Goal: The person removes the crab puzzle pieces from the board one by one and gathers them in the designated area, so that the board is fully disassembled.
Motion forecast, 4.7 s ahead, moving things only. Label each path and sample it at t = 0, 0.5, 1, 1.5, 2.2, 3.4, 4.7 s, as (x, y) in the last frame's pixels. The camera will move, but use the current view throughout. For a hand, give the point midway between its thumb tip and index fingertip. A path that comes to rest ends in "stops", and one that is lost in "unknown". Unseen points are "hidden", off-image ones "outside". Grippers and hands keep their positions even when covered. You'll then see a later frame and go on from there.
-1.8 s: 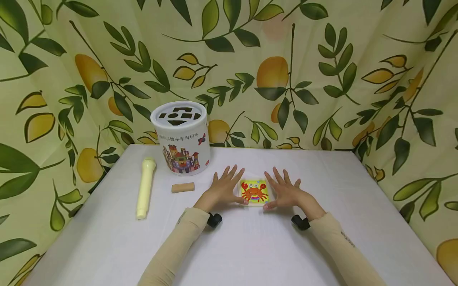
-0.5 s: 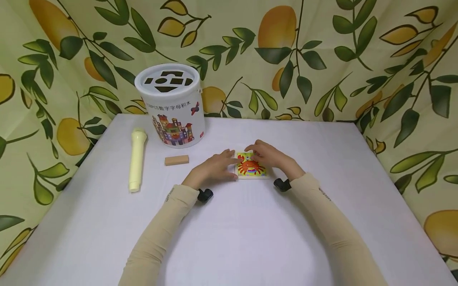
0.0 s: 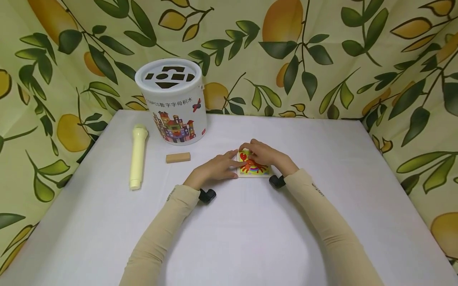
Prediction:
corner puzzle piece with red crab claw: (244, 156) (244, 156) (244, 156) (244, 155) (245, 155) (278, 148) hidden
right hand: (247, 154) (246, 155) (247, 154) (247, 154) (247, 151) (284, 143) (256, 152)

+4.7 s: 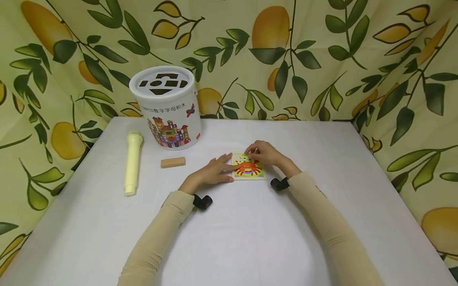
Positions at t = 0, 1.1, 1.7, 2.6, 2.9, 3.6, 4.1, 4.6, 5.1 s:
puzzle piece with crab eyes: (246, 157) (248, 156) (249, 156) (284, 148) stops
right hand: (250, 155) (246, 156) (250, 152) (288, 142) (289, 144) (289, 146) (278, 144) (257, 159) (256, 160)

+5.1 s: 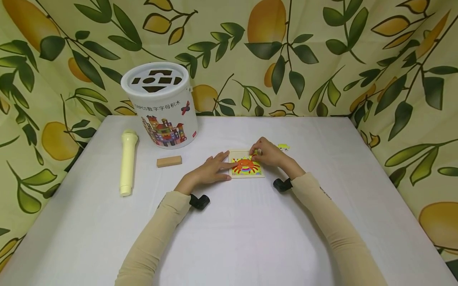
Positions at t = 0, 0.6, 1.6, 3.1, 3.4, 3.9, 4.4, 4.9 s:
corner puzzle piece with red claw and bubbles: (256, 154) (255, 154) (290, 143) (298, 148) stops
right hand: (253, 158) (255, 151) (293, 138) (303, 143) (296, 138) (247, 157) (241, 163) (241, 161)

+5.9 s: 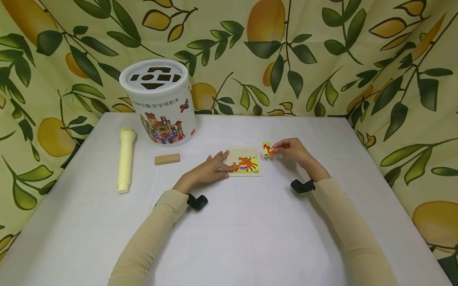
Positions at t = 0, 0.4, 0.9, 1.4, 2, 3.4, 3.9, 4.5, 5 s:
puzzle piece with orange crab body: (244, 161) (244, 161) (244, 161) (244, 161) (244, 165) (246, 159) (267, 156) (284, 158) (284, 158)
right hand: (276, 149) (276, 154) (265, 154) (246, 159) (245, 163) (249, 155) (271, 150) (289, 152) (291, 151)

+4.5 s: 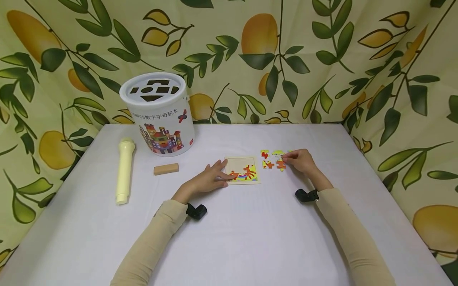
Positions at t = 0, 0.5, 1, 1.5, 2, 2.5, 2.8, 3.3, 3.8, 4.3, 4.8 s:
edge puzzle piece with crab arm: (251, 169) (251, 169) (251, 169) (251, 169) (251, 168) (250, 167) (252, 166) (278, 163) (296, 165) stops
right hand: (287, 159) (288, 157) (259, 161) (249, 171) (250, 170) (255, 164) (258, 162) (284, 159) (303, 160) (303, 161) (300, 157)

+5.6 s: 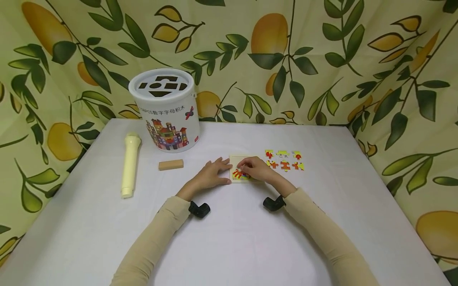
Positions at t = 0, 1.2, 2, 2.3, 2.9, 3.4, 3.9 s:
corner puzzle piece with crab legs: (238, 175) (238, 173) (239, 172) (255, 169) (274, 175) stops
right hand: (242, 169) (240, 171) (244, 170) (259, 167) (280, 173) stops

